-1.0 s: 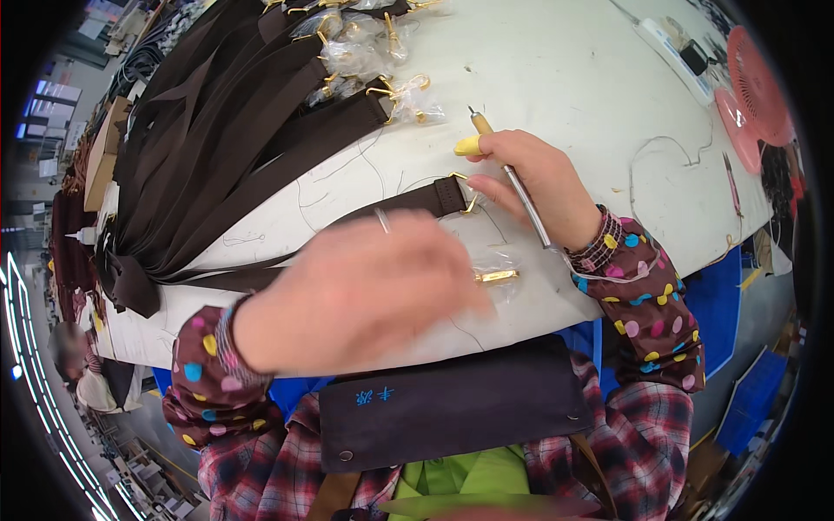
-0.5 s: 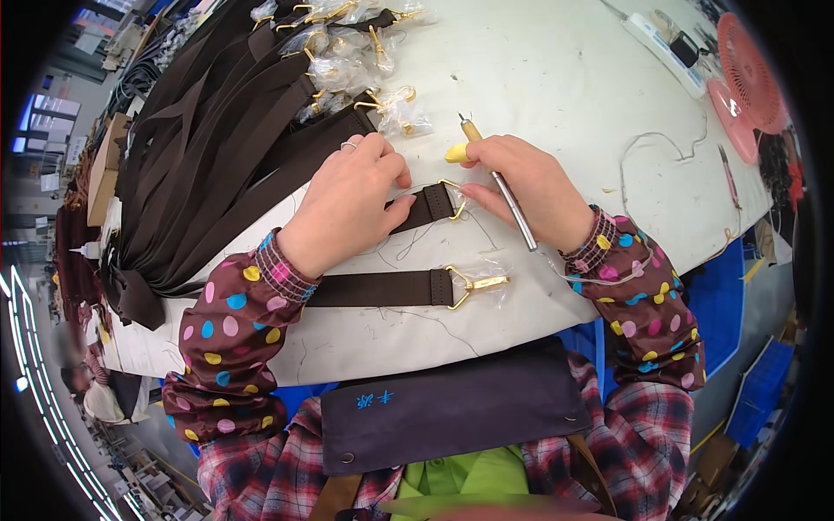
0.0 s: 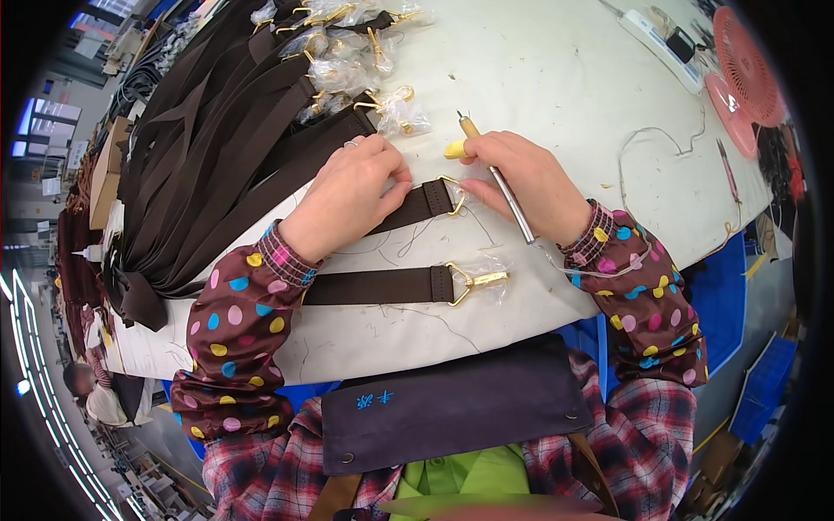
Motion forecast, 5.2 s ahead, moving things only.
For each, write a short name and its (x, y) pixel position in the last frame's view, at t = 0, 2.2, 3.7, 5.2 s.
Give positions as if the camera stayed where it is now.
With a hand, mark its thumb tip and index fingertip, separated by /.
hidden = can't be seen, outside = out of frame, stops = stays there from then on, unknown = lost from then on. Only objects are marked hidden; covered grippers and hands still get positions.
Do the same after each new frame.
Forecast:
corded soldering iron with silver handle: (499, 178) (475, 200) (497, 200) (499, 124)
dark brown strap with gold clasp: (401, 212) (362, 329) stops
dark brown strap with gold clasp: (300, 160) (335, 244) (352, 220) (420, 185)
left hand: (400, 188)/(397, 180) (344, 209)/(323, 157) (409, 79)/(397, 68) (411, 206)/(406, 192)
right hand: (468, 186)/(468, 155) (446, 228)/(435, 184) (481, 204)/(467, 190) (442, 158)/(443, 154)

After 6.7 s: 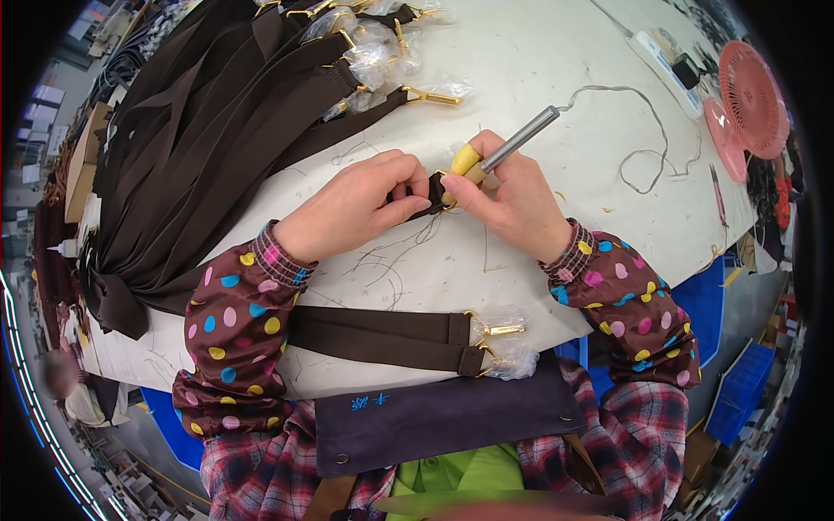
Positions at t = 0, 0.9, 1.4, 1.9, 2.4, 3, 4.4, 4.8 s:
corded soldering iron with silver handle: (503, 151) (497, 157) (503, 151) (498, 150) (496, 144) (494, 145) (522, 158) (504, 167)
dark brown strap with gold clasp: (424, 204) (412, 211) (399, 212) (393, 215) (388, 217) (391, 213) (401, 200) (425, 193)
left hand: (423, 206)/(413, 196) (422, 204)/(412, 194) (418, 168)/(409, 168) unknown
right hand: (444, 182)/(466, 170) (442, 189)/(456, 175) (444, 171)/(466, 158) (442, 173)/(463, 156) (437, 166)/(457, 152) (436, 167)/(456, 156) (460, 177)/(473, 162) (446, 193)/(462, 174)

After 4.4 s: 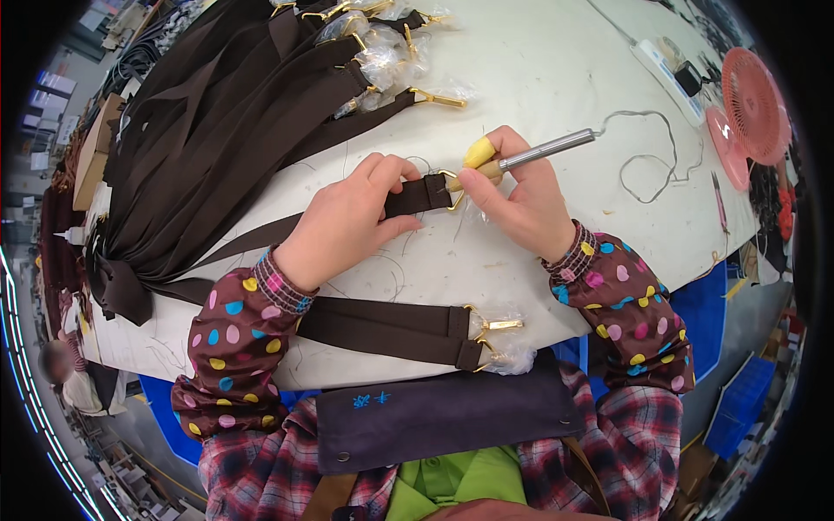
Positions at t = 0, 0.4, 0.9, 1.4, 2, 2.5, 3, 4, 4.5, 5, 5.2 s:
corded soldering iron with silver handle: (521, 159) (504, 169) (498, 172) (516, 159) (506, 163) (504, 163) (508, 158) (506, 152) (502, 150) (504, 151) (518, 155)
dark brown strap with gold clasp: (404, 198) (427, 193) (427, 192) (399, 211) (387, 214) stops
left hand: (412, 218)/(404, 188) (411, 210)/(406, 200) (409, 206)/(403, 198) (422, 198)/(427, 182) (424, 199)/(423, 186) unknown
right hand: (460, 177)/(474, 162) (448, 193)/(463, 175) (443, 194)/(460, 175) (460, 177)/(476, 170) (449, 186)/(468, 176) (449, 188)/(468, 178) (448, 172)/(468, 166) (449, 162)/(469, 158) (447, 163)/(468, 159) (448, 163)/(468, 157) (459, 159)/(475, 150)

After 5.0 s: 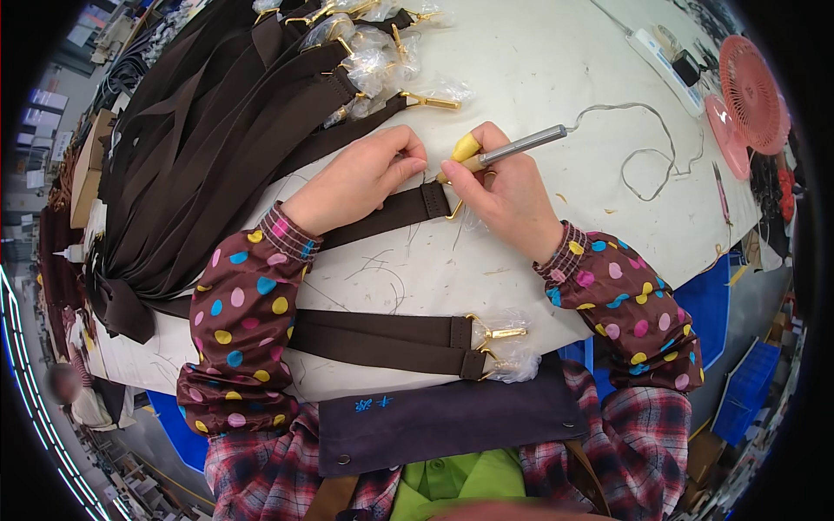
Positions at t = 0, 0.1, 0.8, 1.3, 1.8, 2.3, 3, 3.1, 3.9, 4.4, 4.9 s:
corded soldering iron with silver handle: (502, 152) (516, 156) (517, 207) (521, 204) (539, 186) (548, 172) (531, 174) (515, 189) (479, 196) (473, 211) (499, 206)
dark brown strap with gold clasp: (378, 220) (380, 219) (364, 238) (362, 338) stops
dark brown strap with gold clasp: (334, 137) (334, 137) (334, 137) (334, 137) (369, 137) (286, 229) (376, 225) (375, 238) (383, 211) (383, 237) (396, 236)
left hand: (421, 172)/(416, 168) (417, 170)/(414, 160) (409, 222)/(406, 206) (356, 197)/(350, 169) (369, 159)/(347, 147) (410, 200)/(399, 160) (396, 208)/(407, 184) (393, 220)/(405, 196) (371, 229)/(376, 195) (397, 255)/(387, 218) (419, 240)/(412, 227)
right hand: (444, 168)/(465, 160) (456, 163)/(472, 152) (480, 213)/(482, 198) (478, 215)/(481, 202) (491, 184)/(494, 173) (508, 154)/(508, 145) (493, 165)/(497, 150) (479, 182)/(478, 166) (455, 202)/(454, 182) (445, 213)/(443, 202) (457, 200)/(447, 179)

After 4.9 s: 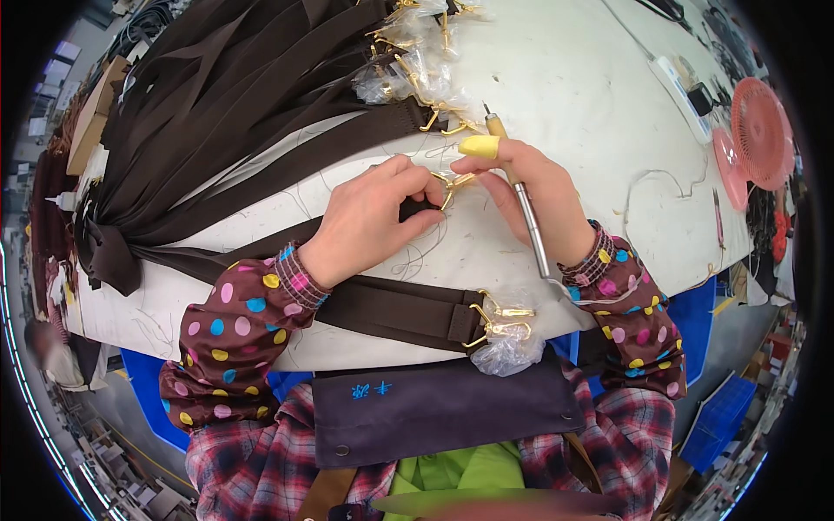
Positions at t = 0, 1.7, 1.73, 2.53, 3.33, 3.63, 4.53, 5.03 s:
corded soldering iron with silver handle: (517, 190) (500, 173) (500, 173) (499, 173) (496, 177) (496, 177) (499, 164) (506, 166)
dark brown strap with gold clasp: (410, 208) (413, 206) (412, 206) (418, 201) (406, 218) (403, 218) stops
left hand: (432, 216)/(427, 202) (404, 231)/(403, 207) (401, 231)/(404, 205) (403, 221)/(405, 202) (407, 211)/(402, 198) (408, 206)/(401, 195) (410, 181)/(399, 179) (411, 194)/(408, 179)
right hand: (477, 180)/(471, 157) (437, 195)/(459, 181) (437, 195)/(458, 181) (438, 196)/(455, 183) (435, 200)/(455, 184) (434, 201)/(456, 186) (439, 180)/(459, 167) (447, 177)/(465, 169)

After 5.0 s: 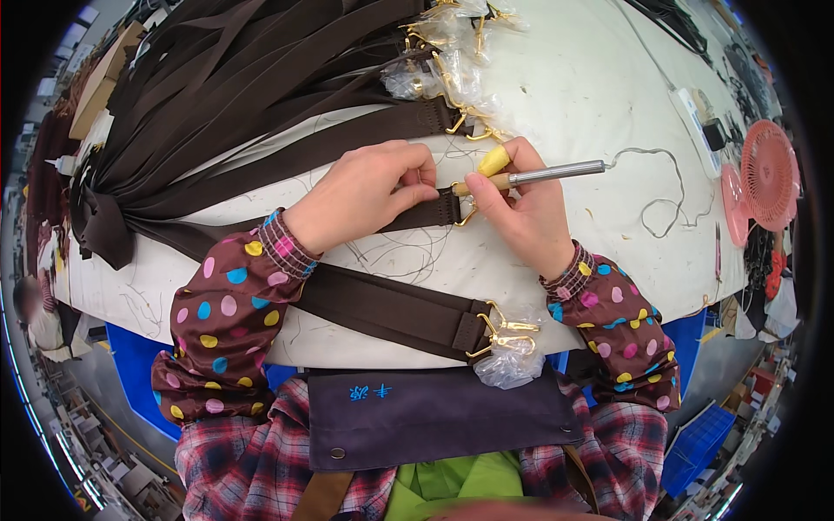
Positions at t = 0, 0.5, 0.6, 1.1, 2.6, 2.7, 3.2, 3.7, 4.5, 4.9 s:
corded soldering iron with silver handle: (526, 177) (517, 176) (518, 176) (516, 177) (523, 173) (523, 173) (554, 173) (543, 187) (527, 189) (537, 183)
dark brown strap with gold clasp: (410, 216) (407, 212) (408, 213) (407, 212) (414, 204) (413, 204) (422, 195) (438, 195) (447, 189) (443, 197)
left hand: (427, 193)/(426, 177) (428, 176)/(417, 171) (429, 176)/(418, 172) (428, 173)/(417, 172) (435, 173)/(426, 168) (433, 173)/(427, 167) (433, 210)/(420, 177) (432, 209)/(434, 181) (436, 198)/(421, 191) (439, 192)/(431, 178)
right hand: (467, 180)/(485, 175) (454, 185)/(478, 173) (455, 186)/(479, 173) (454, 185)/(477, 174) (462, 177)/(482, 169) (462, 177)/(481, 169) (491, 164)/(509, 160) (481, 192)/(501, 179) (462, 197)/(482, 184) (475, 189)/(494, 180)

